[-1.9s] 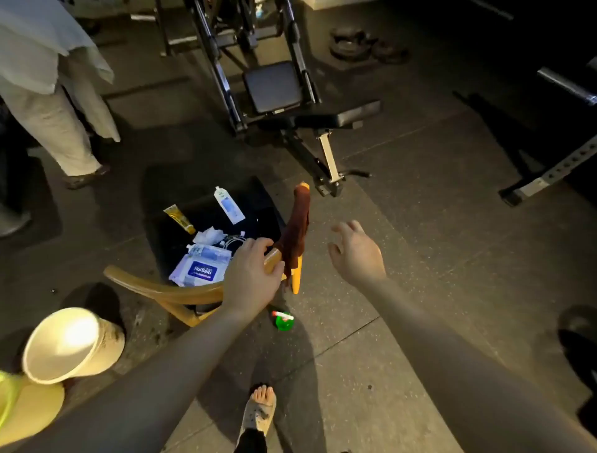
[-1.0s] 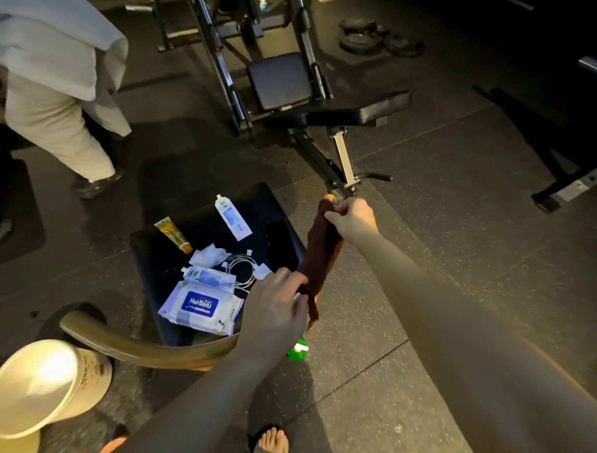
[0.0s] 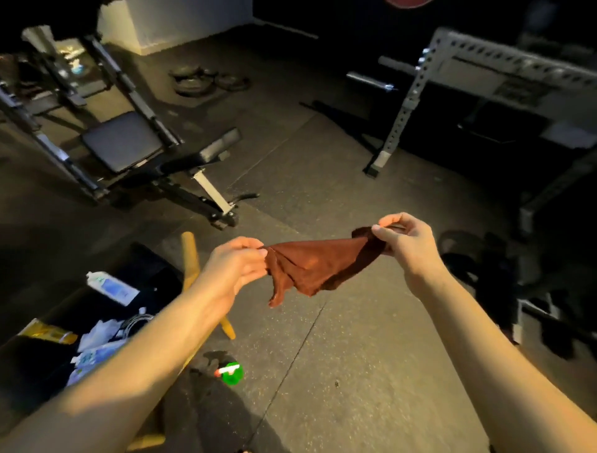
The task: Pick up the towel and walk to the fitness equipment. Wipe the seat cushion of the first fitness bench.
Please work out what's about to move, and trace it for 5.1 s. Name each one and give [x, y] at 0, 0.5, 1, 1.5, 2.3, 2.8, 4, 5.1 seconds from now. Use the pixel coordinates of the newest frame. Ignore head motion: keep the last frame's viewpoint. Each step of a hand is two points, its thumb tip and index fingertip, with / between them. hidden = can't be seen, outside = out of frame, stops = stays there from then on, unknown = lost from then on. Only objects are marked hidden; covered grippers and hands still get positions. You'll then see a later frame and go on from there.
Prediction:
reddish-brown towel: [319, 263] [567, 349] outside outside hidden hidden hidden hidden
left hand: [265, 254]/[265, 247] [469, 278]/[472, 267] outside outside outside unknown
right hand: [372, 229]/[375, 225] outside outside unknown

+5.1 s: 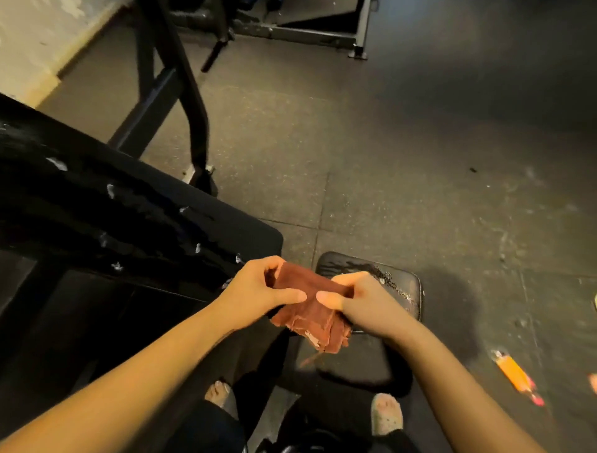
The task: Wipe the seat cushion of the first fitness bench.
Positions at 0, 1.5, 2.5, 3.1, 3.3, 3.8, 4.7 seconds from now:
reddish-brown towel: [312, 310] [327, 318] [344, 273] [346, 280] [334, 304] [336, 303] [351, 321]
left hand: [306, 293]/[297, 281] [327, 303]/[325, 301] [342, 277]/[342, 274] [344, 285]/[349, 283] [328, 305]/[334, 302] [331, 304]/[335, 302] [344, 322]/[353, 324]
right hand: [317, 296]/[325, 309] [333, 325]/[341, 333] [374, 330]/[415, 302] [373, 332]/[410, 299] stops

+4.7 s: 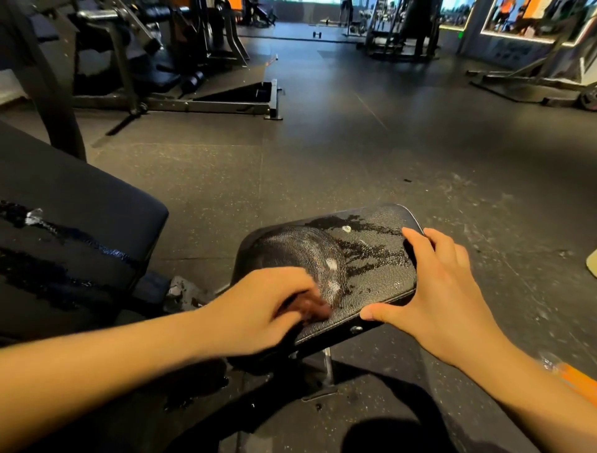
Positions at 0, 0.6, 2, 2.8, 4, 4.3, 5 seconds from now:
reddish-brown towel: [308, 307] [289, 243] [284, 280] [280, 230] [306, 245] [257, 256] [283, 225]
left hand: [295, 316]/[313, 310] [290, 247]/[288, 247] [282, 294]/[291, 285] [280, 233]/[276, 232] [298, 253]/[308, 245] [257, 260]/[262, 257] [283, 228]/[281, 225]
right hand: [357, 316]/[401, 225] [361, 315]/[397, 227] [356, 315]/[393, 225] [355, 315]/[391, 228] [353, 314]/[389, 223] stops

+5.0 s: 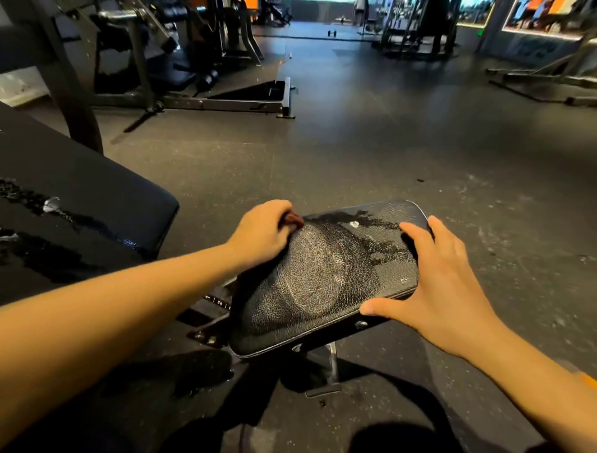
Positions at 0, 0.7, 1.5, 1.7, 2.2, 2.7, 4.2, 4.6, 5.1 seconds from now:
reddish-brown towel: [291, 220] [343, 273] [304, 225] [373, 230] [366, 223] [345, 216] [358, 197] [333, 242] [351, 256]
left hand: [290, 223]/[289, 220] [326, 282]/[350, 274] [308, 231]/[311, 230] [366, 237]/[376, 227] [361, 231]/[370, 222] [345, 223]/[349, 218] [365, 198]/[359, 197] [339, 243]/[338, 237] [357, 259]/[364, 248]
right hand: [359, 311]/[397, 219] [367, 312]/[399, 214] [380, 308]/[420, 202] [381, 307]/[421, 204] [380, 307]/[419, 202] [378, 308]/[420, 201] [380, 306]/[424, 201] [379, 306]/[426, 201] [378, 304]/[437, 196]

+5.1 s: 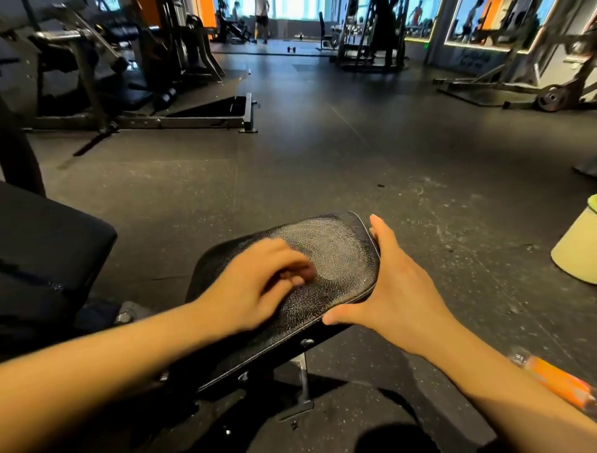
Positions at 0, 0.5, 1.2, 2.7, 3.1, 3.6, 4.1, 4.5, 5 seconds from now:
reddish-brown towel: [294, 274] [299, 292] [240, 237] [254, 262] [321, 271] [339, 273] [359, 270] [345, 216] [337, 208]
left hand: [299, 277]/[306, 264] [305, 295]/[315, 282] [250, 235]/[248, 232] [261, 264]/[264, 258] [329, 276]/[337, 266] [346, 277]/[353, 267] [367, 273]/[373, 265] [358, 216]/[355, 214] [347, 209]/[346, 208]
right hand: [319, 323]/[370, 207] [320, 323]/[376, 210] [319, 322]/[367, 212] [320, 323]/[354, 215] [322, 323]/[363, 212] [323, 325]/[344, 244] [340, 319]/[344, 242] [344, 317]/[356, 242] [344, 318]/[357, 238]

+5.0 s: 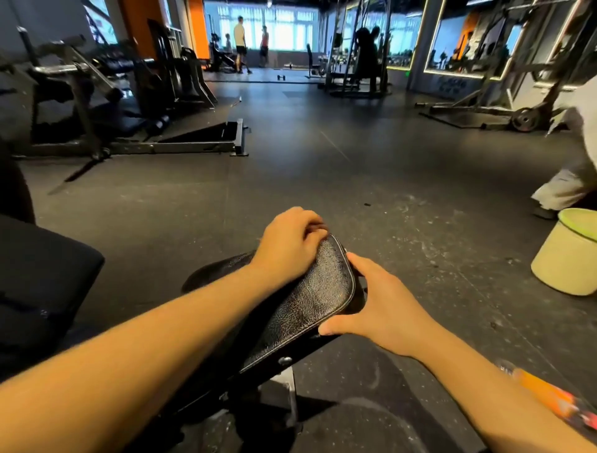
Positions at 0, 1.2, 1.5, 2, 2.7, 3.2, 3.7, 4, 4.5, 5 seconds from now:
reddish-brown towel: [313, 229] [239, 276] [235, 279] [219, 259] [320, 314] [339, 290] [343, 253] [329, 279] [186, 268] [234, 367]
left hand: [322, 230]/[322, 229] [240, 256]/[227, 250] [239, 297]/[244, 276] [224, 263]/[227, 253] [308, 334]/[319, 299] [327, 306]/[339, 274] [330, 259]/[356, 239] [313, 298]/[333, 269] [186, 279]/[192, 266] [226, 368]/[250, 350]
right hand: [317, 332]/[328, 256] [318, 334]/[327, 251] [318, 334]/[325, 249] [316, 336]/[322, 249] [317, 333]/[319, 255] [318, 331]/[322, 260] [319, 328]/[330, 264] [321, 331]/[329, 259] [318, 331]/[329, 264] [325, 341]/[342, 269]

